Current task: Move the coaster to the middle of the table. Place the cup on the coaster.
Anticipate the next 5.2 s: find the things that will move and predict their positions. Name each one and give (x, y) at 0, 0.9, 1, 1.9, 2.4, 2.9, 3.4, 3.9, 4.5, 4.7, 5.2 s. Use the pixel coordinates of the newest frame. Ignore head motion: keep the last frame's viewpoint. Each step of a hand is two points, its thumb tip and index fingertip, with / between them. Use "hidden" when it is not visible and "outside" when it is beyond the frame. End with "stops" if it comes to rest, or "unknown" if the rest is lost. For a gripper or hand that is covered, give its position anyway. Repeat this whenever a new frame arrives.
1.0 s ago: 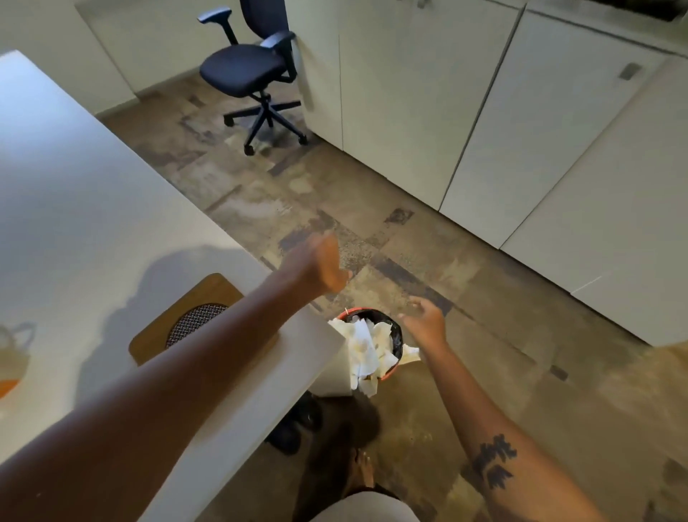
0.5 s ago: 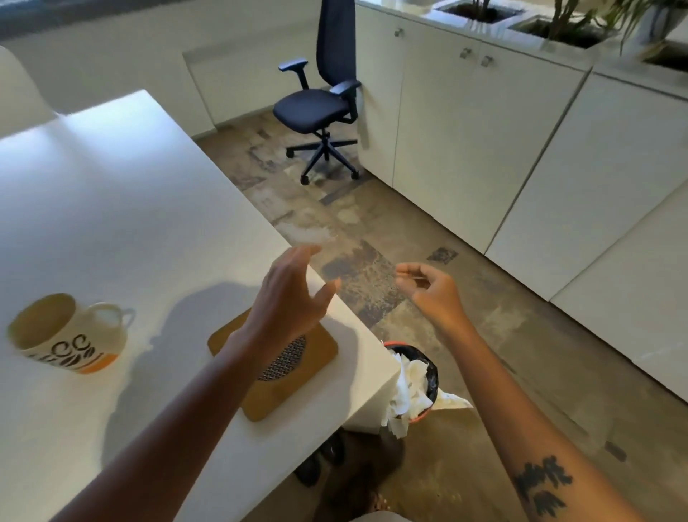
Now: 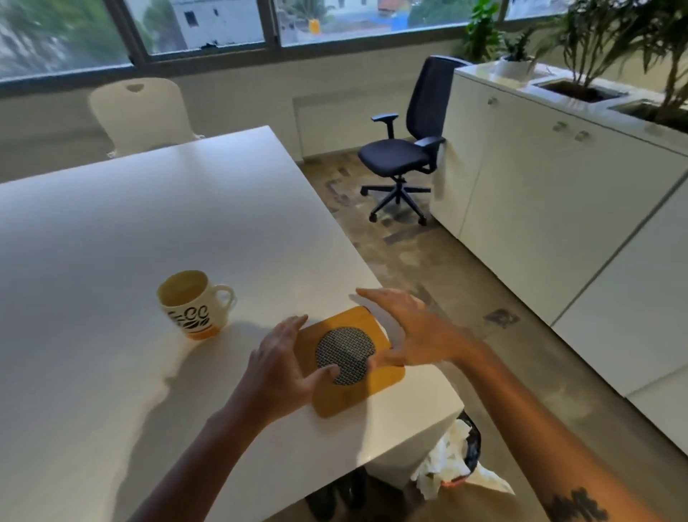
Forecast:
square wooden coaster with mesh center: (345, 356) (337, 357) (326, 358) (10, 425) outside outside stops
cream coffee mug with orange base: (192, 306) (192, 306) (192, 306) (192, 306) (192, 306) (192, 306) (192, 306) (192, 306) (196, 302) (196, 301) (129, 282)
left hand: (338, 368)/(303, 315) (327, 420)/(292, 324) (314, 424)/(283, 325) outside outside outside outside (129, 339)/(116, 270) (192, 319)/(176, 276) (192, 317)/(176, 275) (118, 298)/(101, 252)
right hand: (365, 364)/(356, 292) (368, 399)/(349, 304) (358, 402)/(342, 305) (2, 483)/(40, 361) outside outside/(7, 379) outside/(4, 322) (165, 249)/(181, 246) (226, 286)/(217, 286) (227, 286)/(224, 286) (164, 262)/(164, 262)

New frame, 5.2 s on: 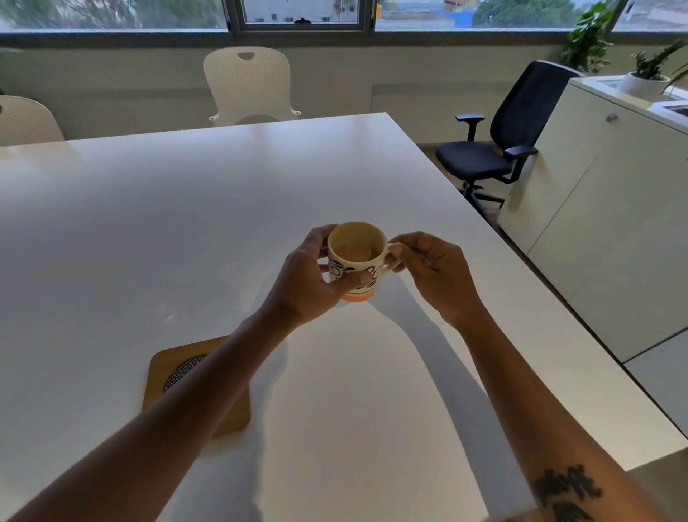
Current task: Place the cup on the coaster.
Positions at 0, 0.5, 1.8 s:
cream coffee mug with orange base: (357, 260) (250, 283) (179, 367)
left hand: (367, 277)/(342, 227) (245, 308)/(226, 247) (176, 396)/(159, 332)
right hand: (399, 247)/(391, 247) (293, 267)/(286, 268) (217, 350)/(217, 341)

